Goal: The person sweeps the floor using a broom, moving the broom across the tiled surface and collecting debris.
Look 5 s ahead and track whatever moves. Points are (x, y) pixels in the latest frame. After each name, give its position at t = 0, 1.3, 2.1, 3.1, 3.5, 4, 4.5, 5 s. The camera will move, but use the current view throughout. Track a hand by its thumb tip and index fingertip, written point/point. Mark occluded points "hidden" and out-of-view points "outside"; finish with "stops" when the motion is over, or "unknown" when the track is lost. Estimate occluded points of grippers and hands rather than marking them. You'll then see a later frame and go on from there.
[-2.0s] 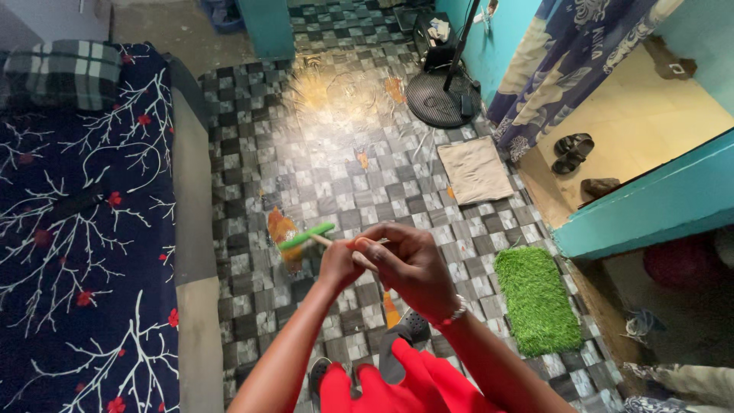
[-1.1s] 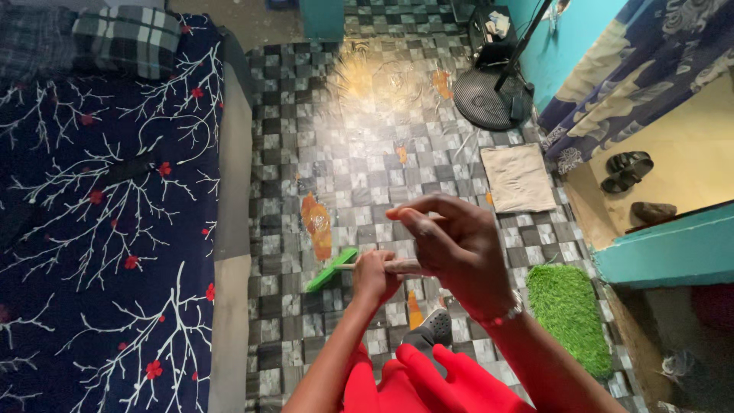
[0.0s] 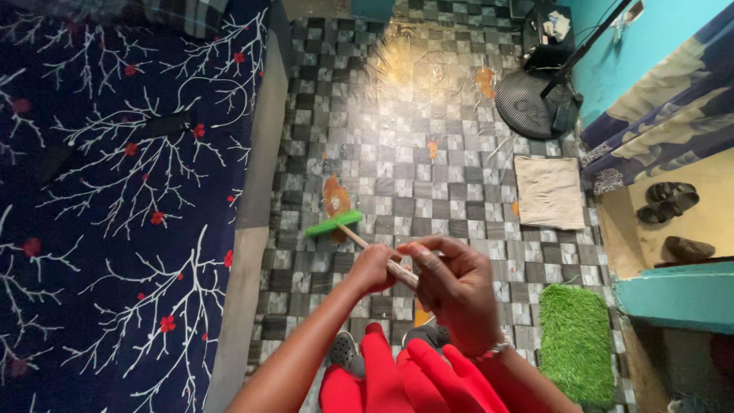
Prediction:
green broom with wooden handle: (336, 224) (288, 244) (251, 394) (250, 409) outside outside (414, 391) (416, 331)
left hand: (400, 275)/(398, 268) (365, 279)/(361, 275) (370, 325)/(358, 341) (352, 362)/(344, 378) outside outside (501, 372)/(488, 381) (515, 375)/(503, 364)
right hand: (419, 250)/(403, 257) (358, 289)/(346, 291) (383, 335)/(364, 326) (354, 400)/(346, 401) outside outside outside outside

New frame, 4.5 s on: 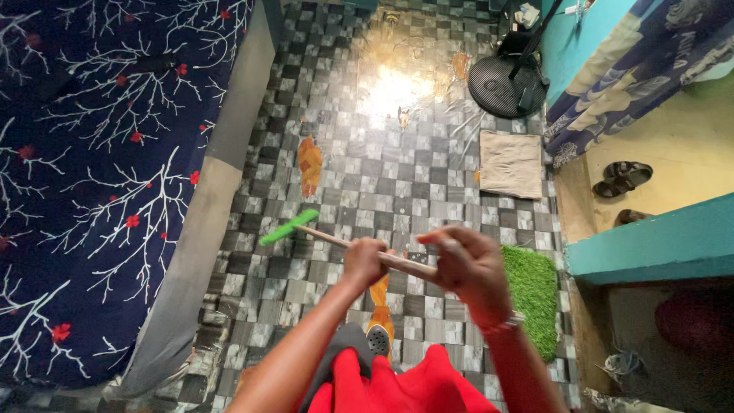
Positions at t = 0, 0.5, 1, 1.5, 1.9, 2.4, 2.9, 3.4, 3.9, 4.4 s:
green broom with wooden handle: (291, 227) (315, 206) (351, 178) (349, 145) (380, 188) (398, 153) (403, 155) (401, 215) (417, 227) (452, 235)
left hand: (393, 254)/(382, 262) (414, 268)/(407, 262) (455, 234)/(447, 239) (406, 213)/(403, 209) (456, 238)/(460, 235) (477, 222)/(465, 223) (439, 227)/(434, 220) (478, 269)/(470, 265) (488, 275)/(471, 273) (512, 252)/(507, 254)
right hand: (443, 238)/(425, 242) (446, 228)/(434, 237) (516, 180)/(499, 182) (403, 203)/(396, 198) (479, 197)/(465, 191) (502, 207)/(492, 196) (440, 221)/(431, 212) (500, 233)/(489, 222) (520, 232)/(506, 223) (528, 219)/(512, 219)

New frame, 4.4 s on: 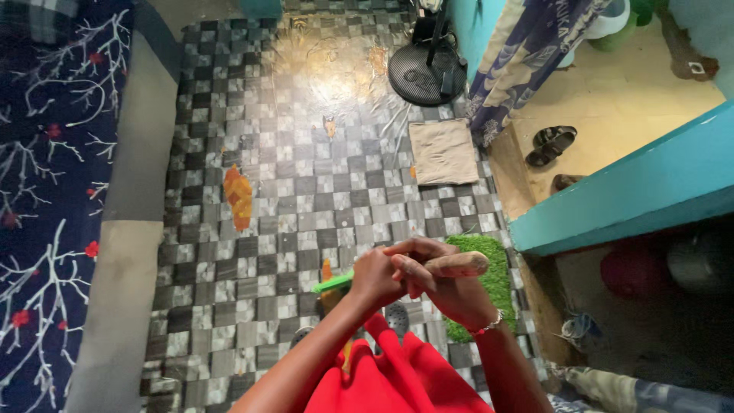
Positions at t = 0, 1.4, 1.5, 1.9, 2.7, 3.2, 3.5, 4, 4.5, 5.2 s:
green broom with wooden handle: (337, 282) (390, 182) (390, 182) (418, 252) (424, 197) (404, 236) (389, 319) (335, 404) (445, 274) (381, 350)
left hand: (414, 280)/(410, 282) (413, 245)/(423, 235) (412, 247)/(423, 243) (409, 248)/(430, 239) (426, 244)/(438, 232) (424, 296)/(436, 289) (373, 342)/(391, 335) outside (434, 352)/(443, 346) outside
right hand: (399, 260)/(389, 258) (381, 249)/(370, 242) (377, 250)/(368, 246) (360, 283)/(354, 272) (388, 242)/(388, 234) (385, 276)/(383, 268) (347, 309)/(341, 305) (327, 361)/(323, 347) (397, 309)/(399, 288) (351, 382)/(353, 375)

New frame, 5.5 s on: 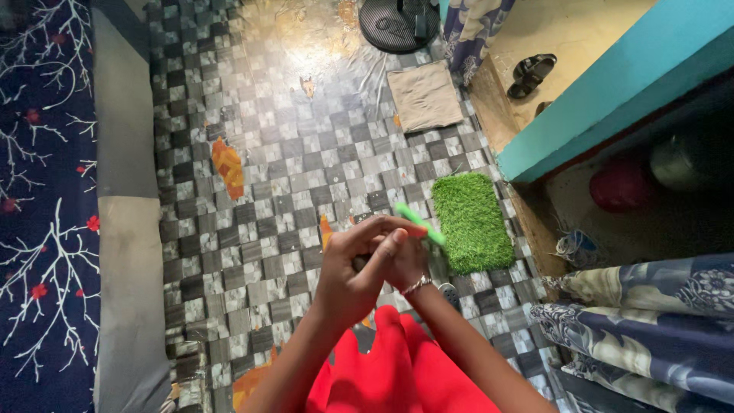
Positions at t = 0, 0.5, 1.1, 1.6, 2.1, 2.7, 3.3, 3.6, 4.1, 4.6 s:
green broom with wooden handle: (420, 223) (389, 258) (352, 219) (332, 246) (332, 260) (349, 249) (288, 174) (280, 188) (281, 361) (185, 291)
left hand: (400, 237)/(417, 234) (358, 241)/(373, 244) (341, 256)/(358, 258) (339, 277)/(356, 278) (252, 291)/(286, 286) (307, 240)/(335, 241) (339, 184)/(350, 184) (349, 190)/(353, 191) (301, 218)/(322, 221) (170, 338)/(195, 323)
right hand: (367, 254)/(367, 246) (319, 266)/(316, 255) (326, 254)/(321, 243) (326, 269)/(320, 273) (292, 285)/(279, 279) (305, 299)/(296, 285) (307, 215)/(300, 212) (318, 227)/(305, 223) (284, 302)/(281, 292) (216, 310)/(214, 305)

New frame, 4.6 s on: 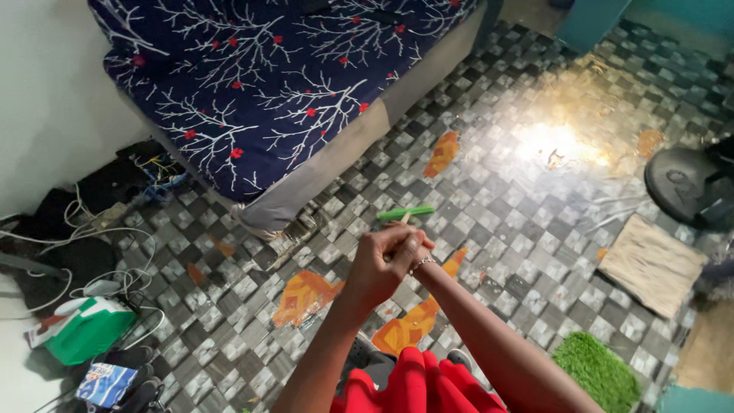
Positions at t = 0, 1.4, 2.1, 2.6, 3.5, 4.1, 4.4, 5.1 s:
green broom with wooden handle: (406, 213) (350, 211) (259, 199) (286, 218) (422, 296) (448, 265) (490, 342) (462, 251)
left hand: (415, 236)/(426, 243) (378, 274)/(386, 278) (260, 202)/(275, 223) (193, 192)/(219, 230) (369, 242)/(372, 301) (451, 252)/(437, 292) (484, 278)/(483, 319) (490, 297)/(491, 311)
right hand: (382, 237)/(380, 233) (349, 253)/(350, 257) (283, 247)/(279, 256) (246, 267)/(251, 257) (352, 310)/(356, 308) (390, 278)/(388, 268) (402, 320)/(401, 308) (412, 283)/(413, 288)

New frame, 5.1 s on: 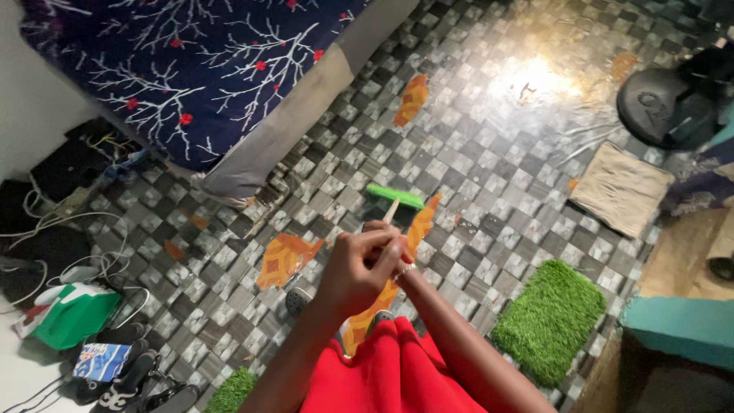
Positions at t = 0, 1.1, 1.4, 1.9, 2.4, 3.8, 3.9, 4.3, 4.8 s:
green broom with wooden handle: (397, 197) (451, 217) (469, 304) (500, 250) (530, 269) (278, 245) (249, 280) (142, 287) (148, 268)
left hand: (399, 241)/(405, 255) (422, 234)/(430, 247) (420, 228)/(433, 252) (489, 266)/(499, 278) (497, 287)/(495, 302) (274, 282)/(290, 293) (247, 310)/(272, 316) (139, 316)/(171, 312) (107, 321)/(135, 325)
right hand: (364, 235)/(366, 240) (385, 239)/(384, 241) (381, 276)/(389, 286) (426, 258)/(431, 249) (447, 273)/(451, 275) (291, 255)/(291, 250) (272, 267)/(273, 261) (194, 295)/(203, 286) (211, 271)/(213, 265)

